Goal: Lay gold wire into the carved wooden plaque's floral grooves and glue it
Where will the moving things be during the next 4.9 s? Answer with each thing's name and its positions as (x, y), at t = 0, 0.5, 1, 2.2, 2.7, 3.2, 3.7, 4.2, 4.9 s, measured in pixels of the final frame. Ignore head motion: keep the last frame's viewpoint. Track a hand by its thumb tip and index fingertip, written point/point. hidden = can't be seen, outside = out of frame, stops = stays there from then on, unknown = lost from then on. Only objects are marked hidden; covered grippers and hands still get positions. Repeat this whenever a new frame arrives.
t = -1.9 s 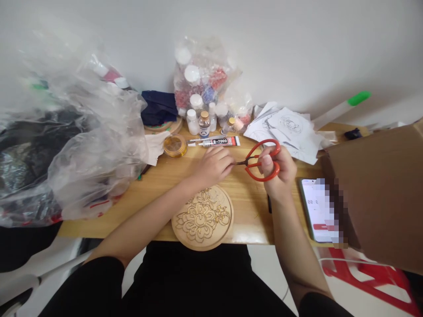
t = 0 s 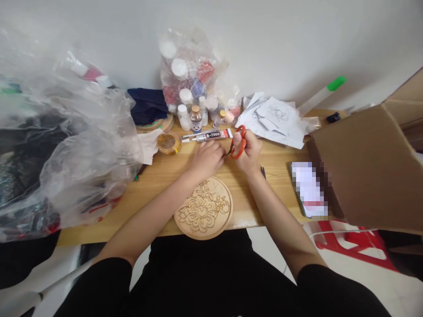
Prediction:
red-handled scissors: (237, 144) (240, 145) (242, 146) (243, 148) (249, 144) (303, 138) (278, 165) (270, 161) (273, 163)
thin gold wire strand: (252, 179) (252, 179) (252, 179) (252, 179) (252, 179) (252, 179) (256, 188) (254, 168) (242, 166)
left hand: (224, 156)/(223, 156) (225, 156)/(223, 157) (224, 155)/(223, 157) (224, 155)/(222, 156) (221, 153)/(222, 154) (218, 146)/(220, 147) (250, 193)/(252, 195) (242, 170)/(241, 170) (210, 156)/(211, 157)
right hand: (237, 132)/(240, 146) (245, 136)/(240, 144) (246, 139)/(240, 145) (249, 138)/(237, 143) (261, 135)/(243, 137) (330, 112)/(293, 134) (274, 152)/(274, 161) (271, 154)/(273, 160) (253, 182)/(254, 180)

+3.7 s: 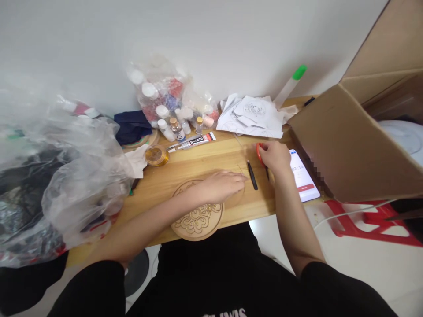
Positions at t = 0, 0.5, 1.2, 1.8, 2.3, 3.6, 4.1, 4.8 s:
thin gold wire strand: (243, 183) (240, 164) (228, 164) (230, 164) (231, 179) (212, 156) (207, 156) (218, 152)
left hand: (238, 189)/(241, 191) (228, 169)/(229, 169) (191, 160)/(192, 161) (203, 169)/(206, 169) (220, 172)/(220, 172) (186, 160)/(183, 163) (186, 166)/(188, 167) (187, 168)/(190, 170)
right hand: (256, 146)/(259, 155) (254, 149)/(258, 153) (240, 178)/(241, 176) (251, 180)/(246, 180) (248, 184)/(246, 187) (237, 162)/(235, 165) (208, 166)/(204, 166) (193, 169)/(193, 172)

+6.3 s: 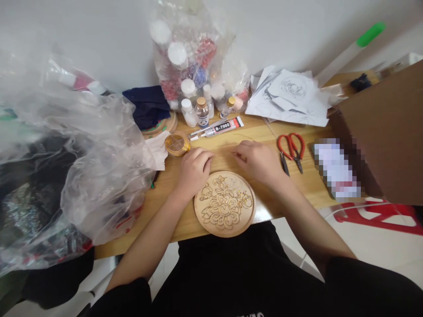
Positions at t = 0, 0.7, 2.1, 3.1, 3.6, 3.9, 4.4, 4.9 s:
black tweezers: (284, 164) (285, 171) (242, 156) (242, 155) (242, 156) (243, 155) (244, 157) (261, 144)
thin gold wire strand: (229, 151) (252, 140) (236, 138) (233, 139) (236, 138) (241, 136) (244, 140) (240, 143)
left hand: (210, 158)/(214, 158) (213, 160)/(217, 159) (214, 160)/(220, 159) (212, 161)/(220, 159) (210, 160)/(218, 156) (216, 159)/(220, 155) (223, 163)/(223, 164) (223, 155)/(225, 158)
right hand: (237, 154)/(234, 156) (286, 170)/(290, 174) (229, 159)/(229, 155) (227, 158)/(227, 156) (228, 157)/(227, 156) (231, 157)/(229, 157) (233, 159)/(230, 159) (254, 144)/(251, 145)

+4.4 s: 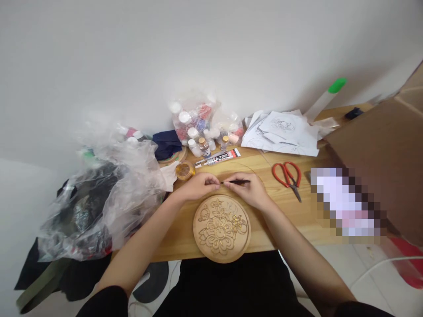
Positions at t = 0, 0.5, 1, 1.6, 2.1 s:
black tweezers: (237, 182) (252, 173) (266, 183) (258, 186) (259, 185)
right hand: (224, 184)/(223, 184) (239, 172)/(238, 173) (252, 182)/(252, 182) (245, 185)/(245, 185) (246, 183)/(247, 183)

